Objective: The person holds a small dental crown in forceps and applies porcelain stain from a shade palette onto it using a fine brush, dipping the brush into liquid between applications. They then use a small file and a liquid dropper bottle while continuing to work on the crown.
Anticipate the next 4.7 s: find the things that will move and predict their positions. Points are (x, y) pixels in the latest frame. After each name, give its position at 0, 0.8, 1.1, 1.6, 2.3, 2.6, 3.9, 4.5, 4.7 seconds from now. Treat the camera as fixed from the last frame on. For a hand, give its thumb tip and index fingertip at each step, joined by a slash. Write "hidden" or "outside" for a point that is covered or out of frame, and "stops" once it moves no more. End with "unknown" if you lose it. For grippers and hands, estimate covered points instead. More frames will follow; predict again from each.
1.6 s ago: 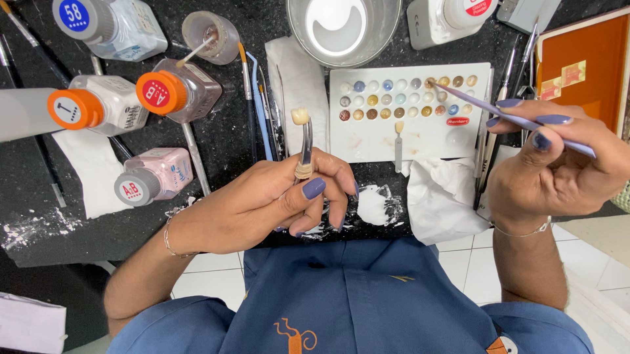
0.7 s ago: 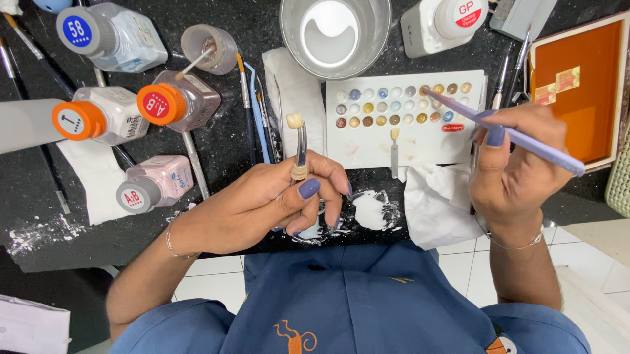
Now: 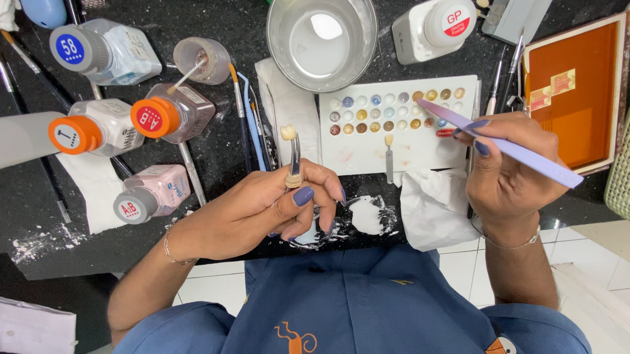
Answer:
right hand: (473, 136)/(492, 123) (477, 133)/(493, 122) (478, 135)/(492, 122) (479, 132)/(494, 119) (485, 132)/(499, 121) stops

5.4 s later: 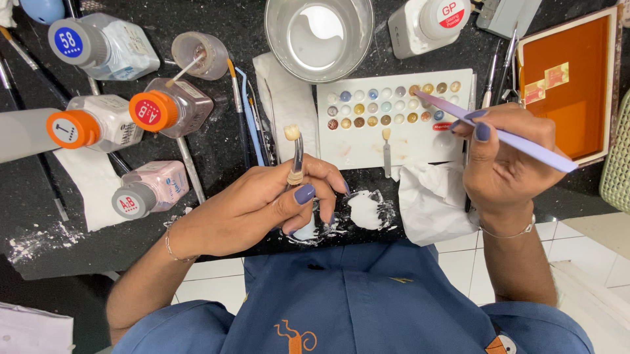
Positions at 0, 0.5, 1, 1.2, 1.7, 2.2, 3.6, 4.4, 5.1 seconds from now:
metal forceps holding a dental crown: (295, 177) (296, 170) (301, 178) (300, 177) (301, 182) (305, 183) (297, 172) (251, 156) (267, 169)
flat purple file: (494, 132) (521, 142) (508, 155) (492, 167) (489, 197) stops
fine black-handled brush: (500, 91) (500, 91) (500, 91) (500, 91) (500, 91) (500, 96) outside (401, 232) (514, 268)
left hand: (309, 190)/(339, 188) (307, 182)/(338, 180) (314, 185)/(344, 185) (316, 187)/(344, 180) (317, 195)/(346, 177) (318, 188)/(340, 169) (299, 156)/(321, 191) (243, 139)/(289, 167) (265, 163)/(308, 179)
right hand: (485, 128)/(499, 120) (511, 126)/(519, 120) (499, 174)/(491, 162) (481, 189)/(477, 173) (514, 165)/(516, 153) (498, 118)/(515, 104) (415, 22)/(400, 10) (395, 247)/(389, 226) (464, 248)/(474, 227)

